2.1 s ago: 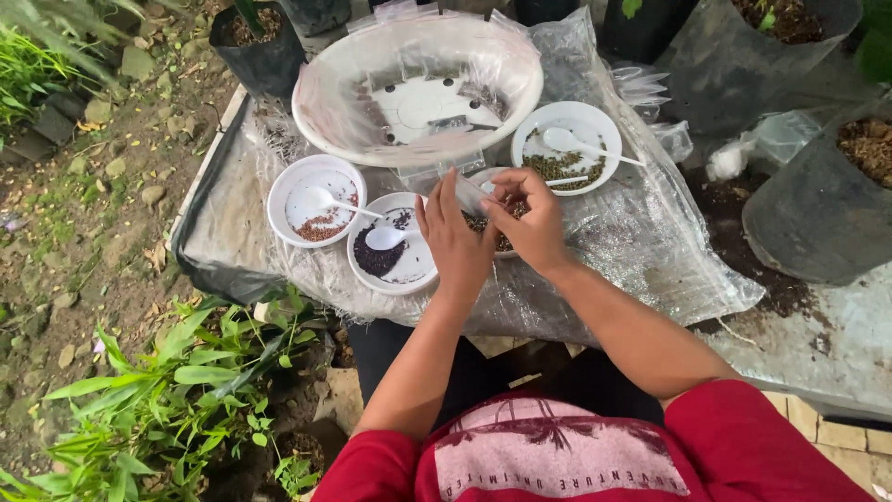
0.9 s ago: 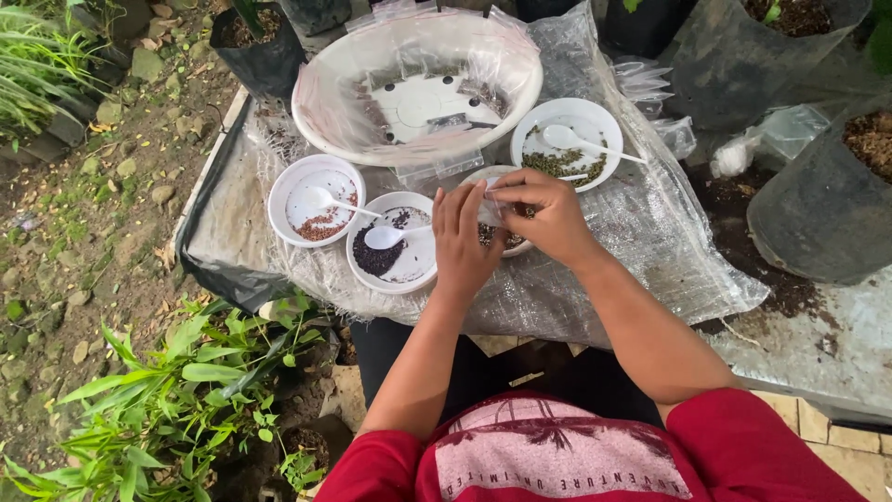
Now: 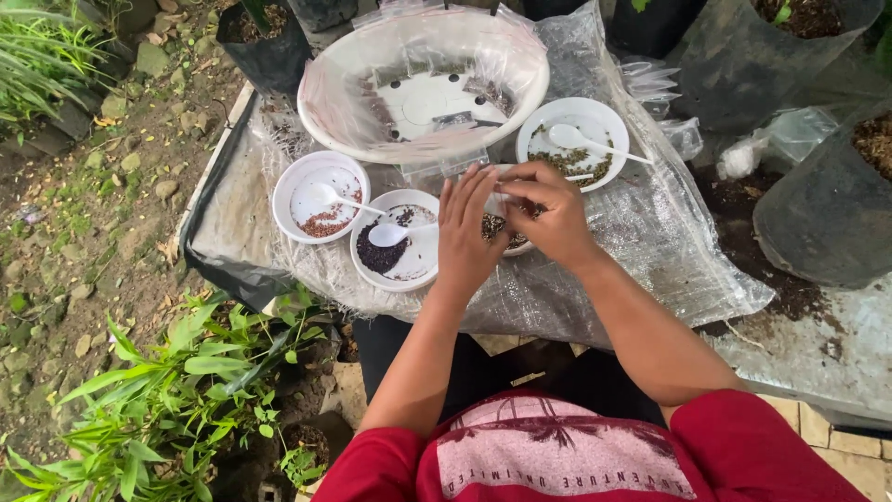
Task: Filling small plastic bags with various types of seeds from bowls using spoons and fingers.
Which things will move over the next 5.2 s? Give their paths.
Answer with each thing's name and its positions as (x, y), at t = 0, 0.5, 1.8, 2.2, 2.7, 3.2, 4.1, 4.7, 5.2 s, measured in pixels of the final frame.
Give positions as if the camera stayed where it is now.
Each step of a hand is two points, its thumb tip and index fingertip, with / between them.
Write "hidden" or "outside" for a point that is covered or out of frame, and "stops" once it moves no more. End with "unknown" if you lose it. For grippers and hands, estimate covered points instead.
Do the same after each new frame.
small clear zip bag: (495, 202) (490, 205) (446, 192) (443, 193) (450, 192) (477, 196) (485, 194) (484, 194) (450, 189)
white plastic spoon: (564, 179) (564, 179) (531, 173) (549, 158) (538, 186) (557, 160) (551, 167) (556, 160) (536, 178)
left hand: (512, 218)/(495, 172) (513, 219)/(487, 178) (464, 201)/(433, 172) (459, 202)/(432, 173) (467, 204)/(441, 174) (498, 211)/(465, 172) (512, 206)/(473, 169) (509, 207)/(471, 171) (434, 173)/(446, 155)
right hand: (498, 199)/(494, 188) (499, 203)/(490, 189) (537, 175)/(544, 154) (570, 144)/(566, 118) (558, 159)/(551, 140) (591, 136)/(593, 112) (580, 159)/(591, 124) (592, 143)/(598, 116) (565, 156)/(573, 134)

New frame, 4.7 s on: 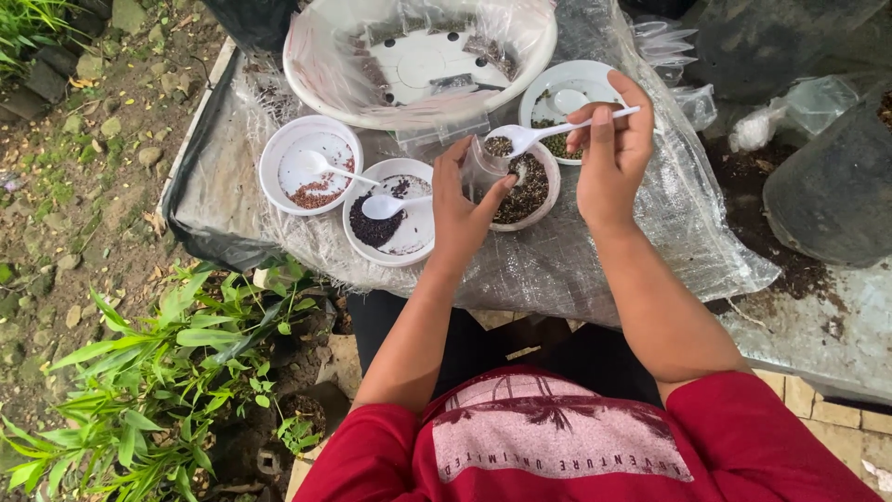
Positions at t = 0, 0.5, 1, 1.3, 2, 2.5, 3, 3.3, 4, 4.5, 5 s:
small clear zip bag: (484, 165) (448, 158) (474, 162) (503, 146) (516, 157) (513, 151) (565, 79) (527, 18) (501, 47) stops
white plastic spoon: (560, 128) (537, 148) (549, 144) stops
left hand: (510, 179)/(470, 139) (430, 140)/(444, 122) (464, 158)/(496, 145) (512, 186)/(492, 164) (492, 176)/(487, 142) (495, 174)/(490, 161) (519, 175)/(515, 152) (517, 185)/(518, 165) (486, 186)/(490, 167) (494, 190)/(500, 172) (505, 193)/(507, 168)
right hand: (603, 109)/(609, 79) (570, 125)/(579, 101) (510, 166)/(507, 162) (512, 160)/(515, 156) (500, 175)/(499, 159) (506, 162)/(506, 149) (576, 89)/(567, 78) (537, 29)/(530, 22) outside outside (547, 1)/outside

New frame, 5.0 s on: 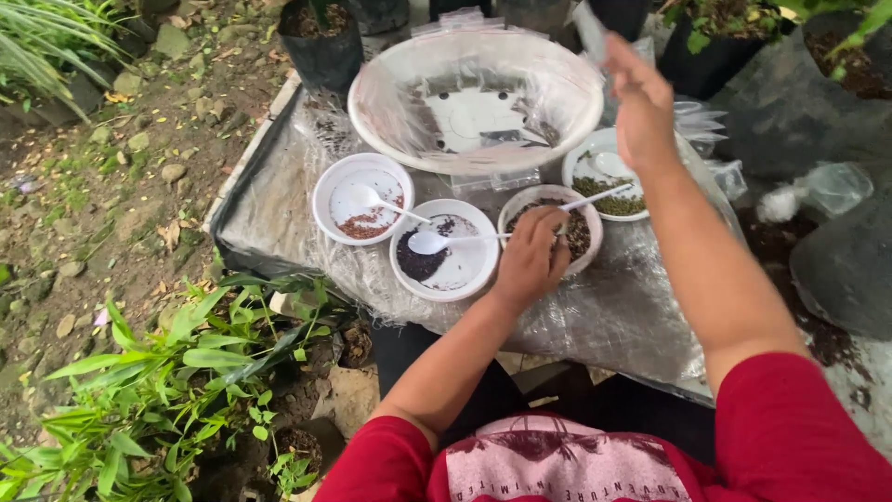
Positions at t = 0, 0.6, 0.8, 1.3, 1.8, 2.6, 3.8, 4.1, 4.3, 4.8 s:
small clear zip bag: (591, 33) (540, 205) (552, 198) (556, 197) (537, 217) (549, 223) (554, 220) stops
left hand: (563, 240)/(567, 217) (561, 225)/(506, 186) (549, 223)/(498, 189) (563, 229)/(514, 188) (557, 225)/(513, 188) (570, 231)/(542, 194) (575, 236)/(540, 194) (574, 234)/(542, 194) (575, 234)/(545, 194) (576, 238)/(548, 197)
right hand: (615, 74)/(615, 43) (586, 224)/(566, 197) (604, 216)/(584, 190) (606, 217)/(588, 187) (565, 244)/(550, 224) (568, 222)/(560, 216) (573, 221)/(565, 211) stops

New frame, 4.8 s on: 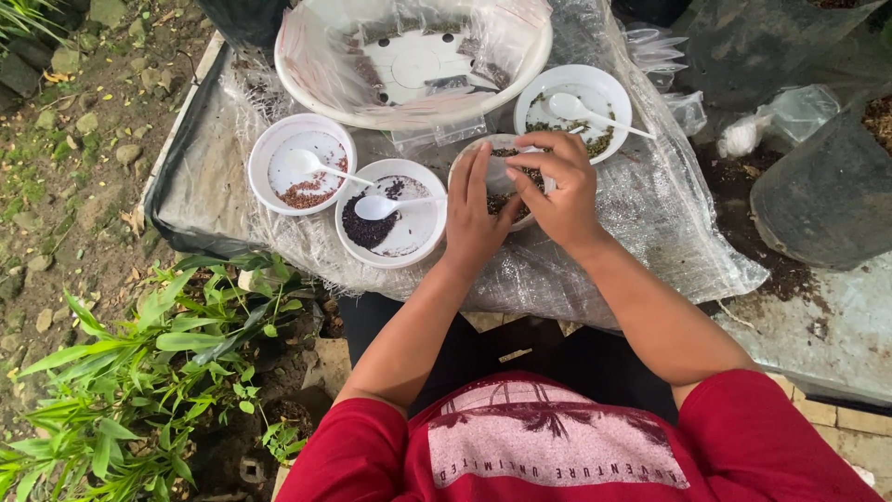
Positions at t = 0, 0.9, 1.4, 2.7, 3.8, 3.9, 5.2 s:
small clear zip bag: (499, 173) (496, 169) (470, 170) (461, 168) (479, 166) stops
white plastic spoon: (564, 135) (564, 135) (529, 161) (520, 154) (562, 127) (560, 130) (554, 135)
left hand: (523, 189)/(485, 146) (517, 189)/(472, 144) (495, 186)/(450, 138) (484, 181)/(439, 136) (504, 176)/(455, 135) (503, 176)/(455, 136) (503, 179)/(439, 134)
right hand: (509, 166)/(505, 162) (525, 155)/(508, 151) (544, 159)/(540, 154) (540, 141)/(535, 148) (609, 113)/(594, 124) (606, 117)/(590, 126) (592, 119)/(583, 128)

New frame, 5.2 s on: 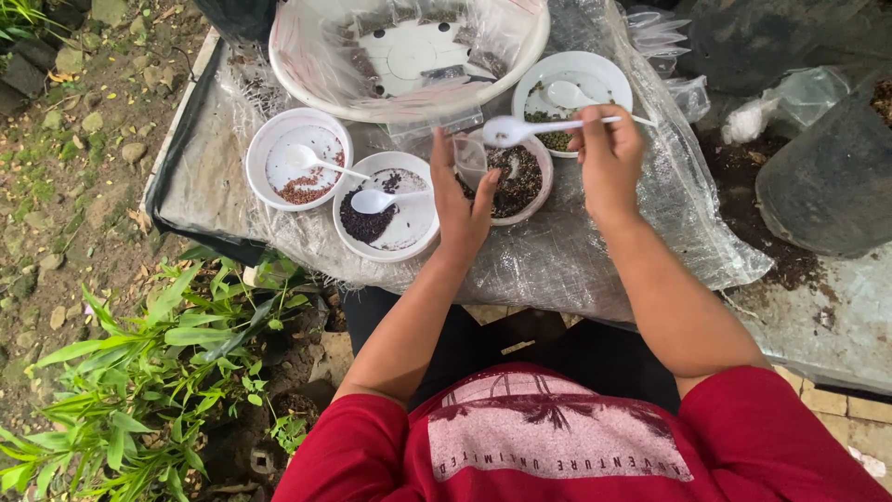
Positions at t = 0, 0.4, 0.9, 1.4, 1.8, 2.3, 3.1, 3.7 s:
small clear zip bag: (468, 158) (483, 169) (494, 169) (529, 143) (522, 165) (511, 138) (556, 86) (503, 38)
white plastic spoon: (549, 127) (535, 152) (501, 149) stops
left hand: (499, 172)/(433, 128) (506, 190)/(455, 142) (523, 197)/(457, 137) (500, 174)/(484, 139) (500, 177)/(476, 139) (496, 176)/(471, 136) (491, 173)/(468, 136) (482, 170)/(466, 142)
right hand: (590, 109)/(581, 118) (542, 131)/(571, 93) (491, 184)/(488, 172) (509, 155)/(509, 153) (513, 166)/(516, 133) (507, 175)/(516, 156) (555, 98)/(554, 110) (508, 41)/outside

